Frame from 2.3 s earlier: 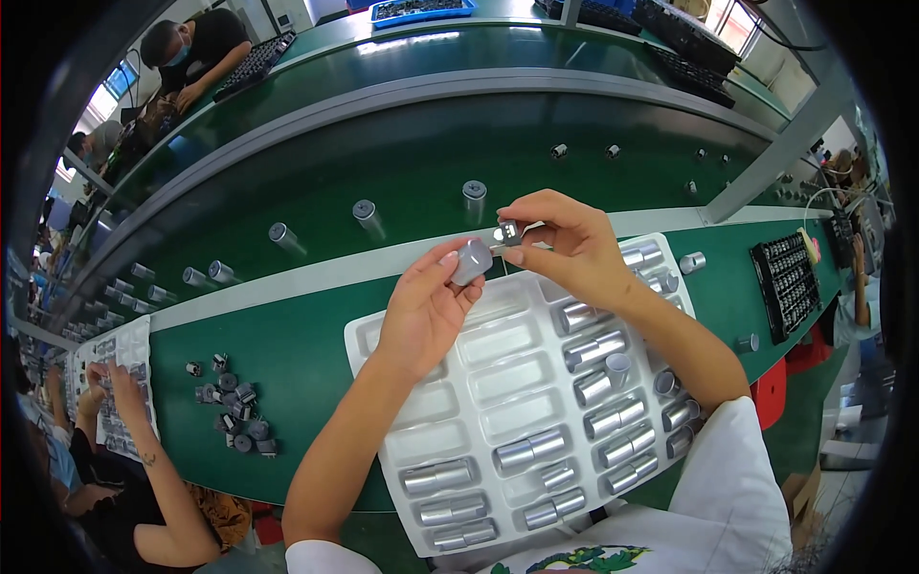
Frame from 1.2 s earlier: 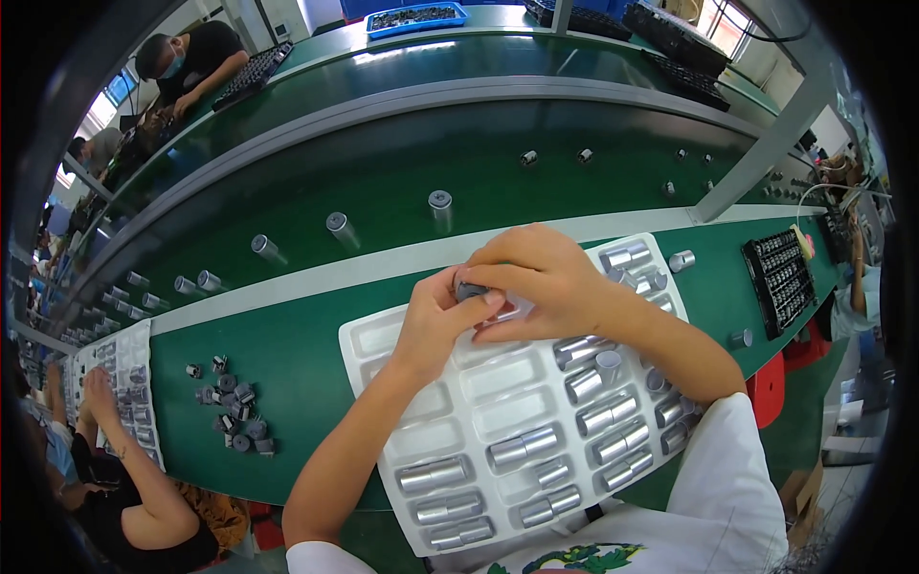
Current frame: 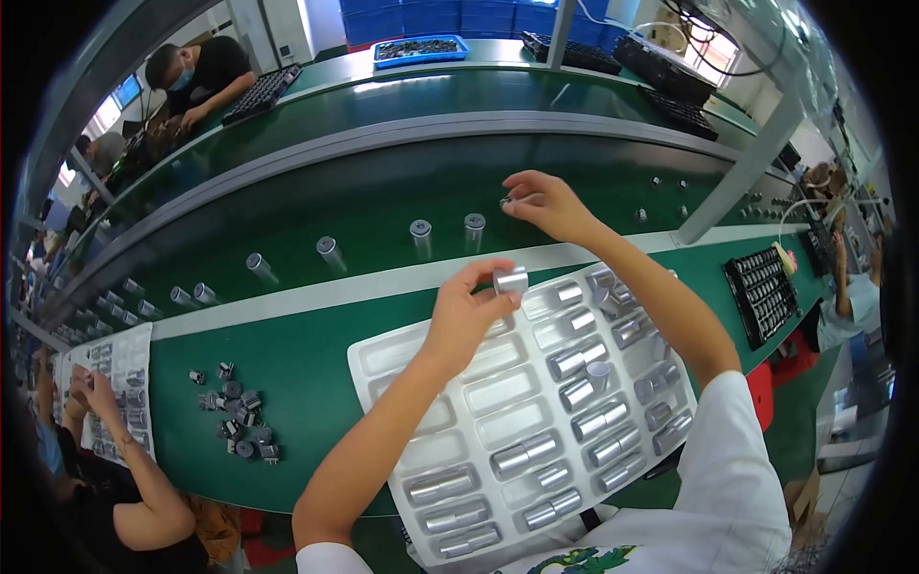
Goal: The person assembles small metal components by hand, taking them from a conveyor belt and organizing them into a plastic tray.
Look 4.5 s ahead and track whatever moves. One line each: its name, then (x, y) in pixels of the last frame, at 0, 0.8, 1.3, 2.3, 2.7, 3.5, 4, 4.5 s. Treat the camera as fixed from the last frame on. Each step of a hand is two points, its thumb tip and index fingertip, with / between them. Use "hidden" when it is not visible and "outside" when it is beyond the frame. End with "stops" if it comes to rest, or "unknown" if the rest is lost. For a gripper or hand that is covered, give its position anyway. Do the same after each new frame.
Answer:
silver metal shell: (510, 281) (487, 262) (489, 266) (510, 223) (442, 240) stops
gray plastic insert: (507, 201) (513, 247) (506, 258) (499, 217) (469, 221) stops
silver metal shell: hidden hidden hidden (578, 320) (574, 296) (484, 263) (484, 261) (503, 258)
gray plastic insert: (586, 186) (586, 186) (586, 186) (586, 186) (569, 201) (524, 241) (530, 243) (530, 246)
left hand: (517, 300)/(513, 267) (467, 255)/(481, 259) (470, 255)/(492, 268) (541, 299)/(517, 271) (563, 311)/(552, 294) (467, 267)/(475, 248) (470, 262)/(475, 242) (482, 274)/(481, 250)
right hand: (515, 213)/(505, 195) (521, 274)/(509, 237) (521, 284)/(513, 253) (486, 238)/(483, 213) (504, 216)/(488, 189) (528, 229)/(501, 234) (520, 271)/(516, 240) (514, 273)/(508, 246)

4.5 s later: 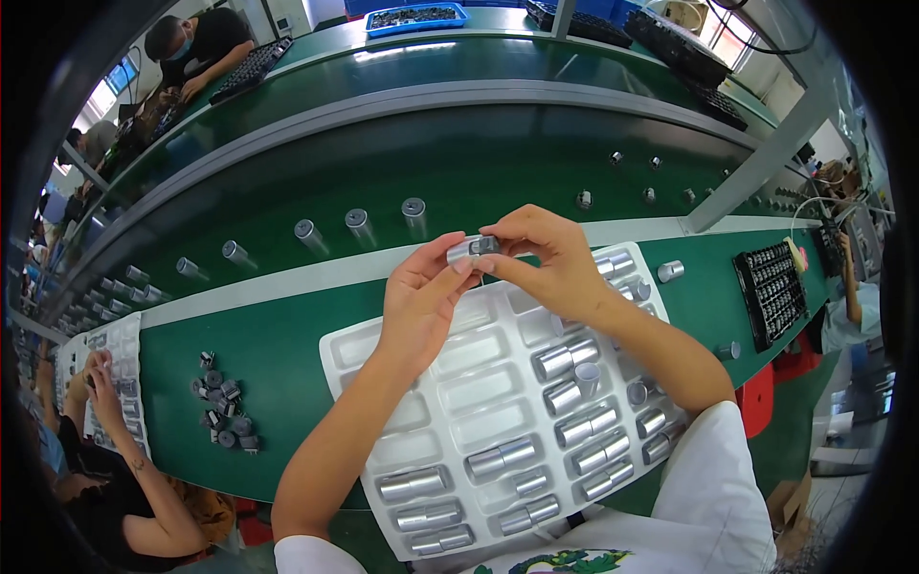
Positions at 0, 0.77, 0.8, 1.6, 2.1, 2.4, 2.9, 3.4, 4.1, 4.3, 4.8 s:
silver metal shell: (462, 254) (457, 280) (457, 281) (500, 214) (465, 221) stops
gray plastic insert: (485, 245) (457, 280) (459, 281) (502, 205) (465, 210) stops
silver metal shell: hidden hidden hidden (575, 316) (503, 270) (466, 250) (448, 248) (460, 260) (461, 269) (468, 286) (457, 281)
gray plastic insert: (584, 198) (584, 198) (584, 198) (555, 193) (546, 191) (502, 207) (491, 230) (486, 244) (464, 265) (473, 284) (465, 287)
left hand: (457, 261)/(459, 233) (480, 274)/(478, 246) (480, 276)/(478, 249) (572, 337)/(565, 312) (498, 275)/(498, 250) (451, 249)/(460, 222) (429, 245)/(453, 230) (439, 249)/(459, 238) (472, 257)/(486, 258) (491, 286)/(494, 266) (491, 286)/(488, 265)
right hand: (492, 261)/(486, 230) (480, 292)/(463, 262) (480, 294)/(463, 263) (475, 203)/(475, 182) (539, 195)/(543, 185) (523, 202)/(503, 192) (498, 232)/(485, 210) (491, 263)/(486, 221) (480, 296)/(473, 263) (479, 304)/(473, 271) (479, 301)/(463, 276)

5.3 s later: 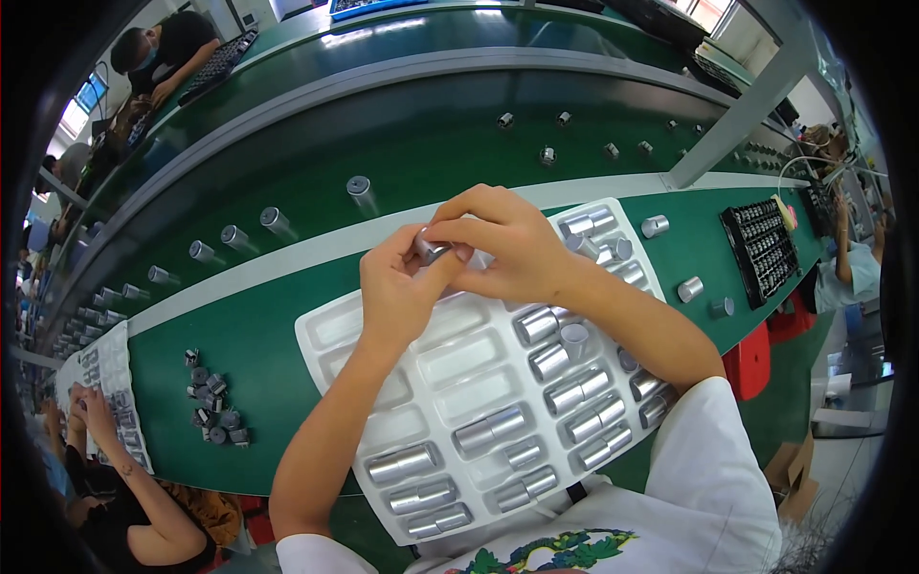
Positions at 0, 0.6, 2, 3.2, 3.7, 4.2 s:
silver metal shell: (429, 248) (446, 186) (332, 210) stops
gray plastic insert: (434, 251) (442, 175) (329, 201) stops
silver metal shell: (536, 326) (536, 326) (400, 218) (434, 239) (419, 201) (431, 164)
gray plastic insert: (547, 155) (547, 155) (432, 198) (440, 236) (401, 209) (419, 160)
left hand: (464, 255)/(450, 228) (517, 351)/(547, 335) (383, 213)/(390, 197) (430, 231)/(435, 212) (440, 209)/(431, 196) (431, 484)/(418, 461)
right hand: (451, 264)/(432, 235) (452, 193)/(453, 165) (434, 210)/(432, 185) (433, 252)/(417, 221) (433, 217)/(414, 179) (431, 154)/(414, 131)

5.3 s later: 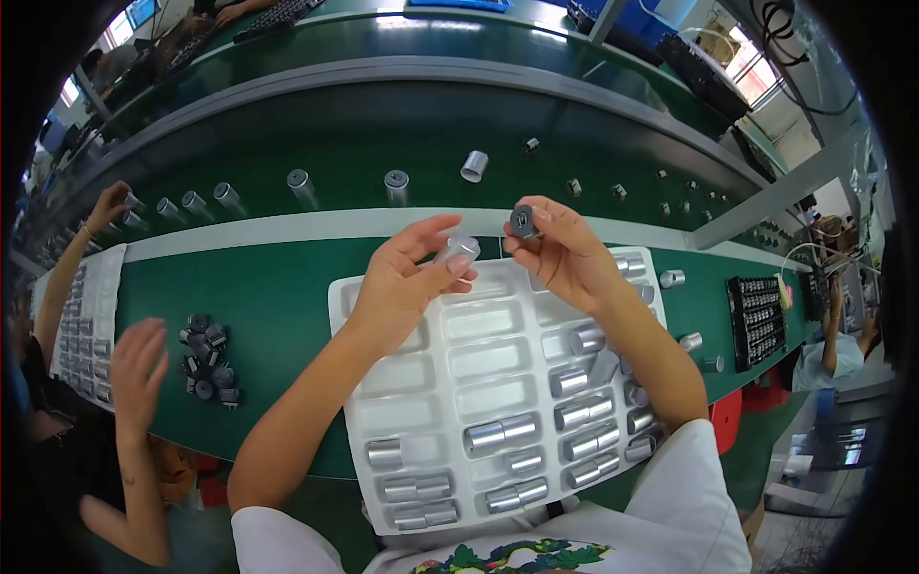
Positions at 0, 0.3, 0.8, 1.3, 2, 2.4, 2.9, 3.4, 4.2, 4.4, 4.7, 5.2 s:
silver metal shell: (459, 253) (465, 267) (478, 277) (470, 280) (439, 294) (424, 262) (388, 196) stops
gray plastic insert: (523, 222) (514, 243) (488, 273) (477, 277) (448, 292) (436, 260) (387, 187) stops
silver metal shell: (385, 453) (385, 453) (385, 453) (385, 453) (385, 453) (385, 453) (379, 453) (448, 424) (472, 289) (454, 278) (459, 293) (462, 300)
gray plastic insert: (531, 143) (531, 143) (531, 143) (531, 143) (531, 143) (531, 143) (531, 143) (507, 151) (501, 261) (513, 244) (496, 275) (473, 307)
left hand: (458, 263)/(455, 221) (468, 295)/(465, 251) (477, 304)/(476, 258) (481, 294)/(484, 254) (490, 297)/(490, 266) (468, 292)/(433, 213) (394, 476)/(401, 453) (449, 443)/(462, 406) (475, 312)/(470, 264) (448, 269)/(459, 249) (435, 262)/(458, 269) (458, 266)/(453, 296)
right hand: (544, 209)/(517, 199) (522, 261)/(518, 213) (501, 303)/(495, 256) (499, 300)/(494, 271) (495, 298)/(490, 290) (470, 258)/(455, 226) (468, 137)/(453, 119) (507, 146)/(485, 130) (507, 290)/(506, 237) (517, 275)/(513, 227) (507, 304)/(506, 261) (497, 324)/(488, 299)

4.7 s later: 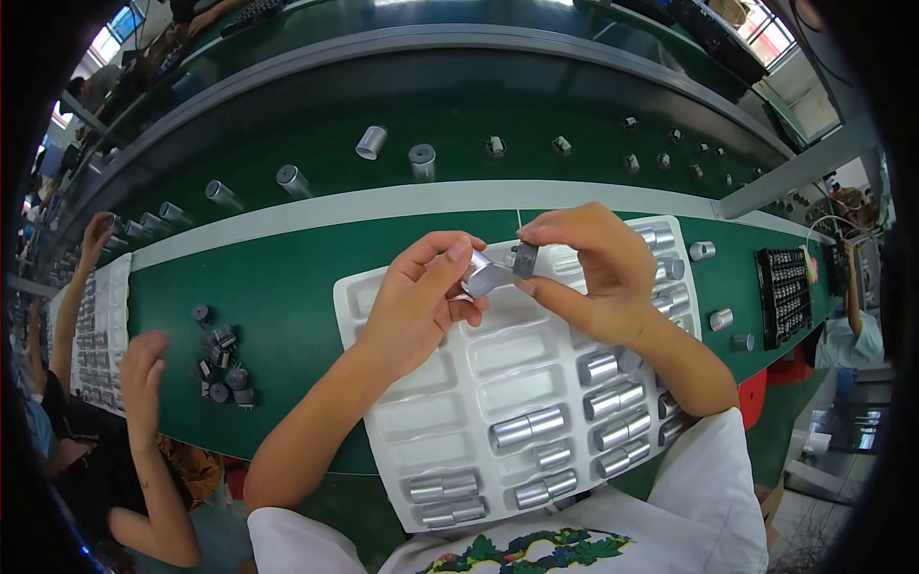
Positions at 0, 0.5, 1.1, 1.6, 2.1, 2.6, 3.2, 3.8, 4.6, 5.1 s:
silver metal shell: (481, 274) (486, 282) (483, 298) (495, 117) (468, 120) (442, 124) stops
gray plastic insert: (523, 260) (499, 296) (487, 309) (498, 109) (461, 110) (414, 115) stops
silver metal shell: (427, 489) (427, 489) (427, 489) (426, 490) (425, 490) (501, 279) (479, 270) (486, 266) (471, 272) (501, 137)
gray plastic insert: (495, 146) (495, 146) (495, 146) (495, 146) (524, 169) (550, 191) (526, 238) (527, 271) (479, 274) (503, 127)
left hand: (452, 240)/(478, 246) (478, 243)/(475, 276) (519, 310)/(505, 288) (469, 489)/(481, 441) (429, 502)/(442, 481) (496, 313)/(498, 257) (460, 264)/(466, 226) (473, 273)/(484, 233) (516, 282)/(515, 241) (490, 512)/(506, 478)
right hand: (534, 284)/(533, 237) (524, 306)/(513, 282) (506, 325)/(492, 297) (486, 124)/(491, 99) (457, 156)/(443, 149) (528, 195)/(524, 182) (538, 240)/(516, 218) (525, 295)/(541, 211) (515, 294)/(497, 267) (502, 140)/(511, 124)

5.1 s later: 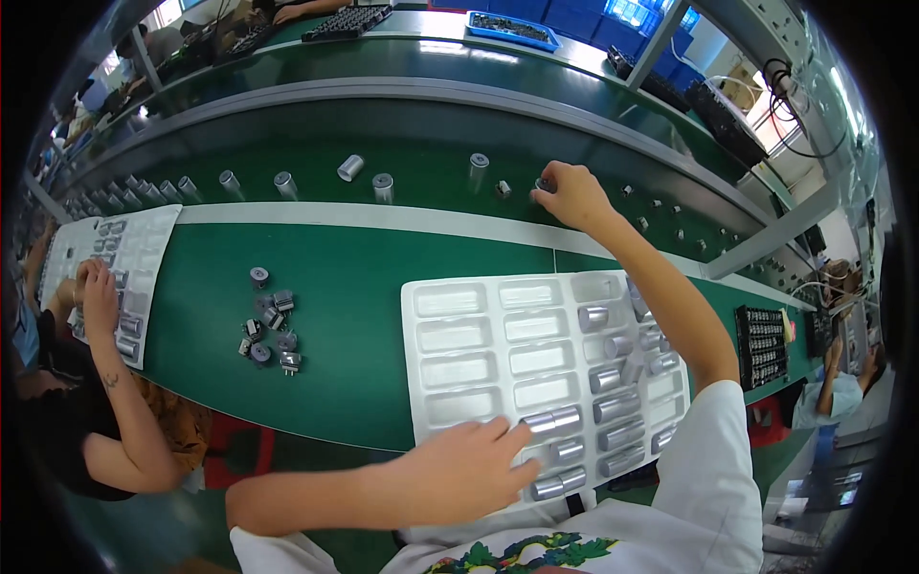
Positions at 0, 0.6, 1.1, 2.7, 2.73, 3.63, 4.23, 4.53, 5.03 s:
silver metal shell: (541, 191) (523, 187) (499, 183) stops
gray plastic insert: (544, 184) (523, 177) (496, 169) stops
silver metal shell: (491, 467) (497, 466) (518, 442) (554, 272) (555, 273) (527, 229) (509, 173) stops
gray plastic insert: (503, 189) (486, 178) (606, 269) (583, 270) (583, 271) (532, 223) (507, 161) stops
silver metal shell: (460, 495) (460, 495) (460, 495) (460, 495) (460, 495) (460, 495) (452, 484) (454, 483) (518, 375)
gray plastic insert: (582, 211) (582, 211) (582, 211) (582, 211) (582, 211) (582, 211) (582, 211) (479, 179) (569, 222)
left hand: (510, 491)/(527, 459) (473, 482)/(493, 460) (497, 458)/(523, 417) (544, 256)/(556, 267) (543, 257)/(556, 268) (541, 225)/(545, 238) (444, 519)/(463, 491) (449, 504)/(462, 483) (508, 399)/(516, 355)
right hand: (540, 194)/(548, 183) (485, 188)/(482, 173) (614, 257)/(574, 246) (571, 293)/(578, 268) (571, 292)/(577, 268) (528, 251)/(532, 219) (483, 184)/(496, 157) (486, 189)/(491, 176) (612, 232)/(593, 213)

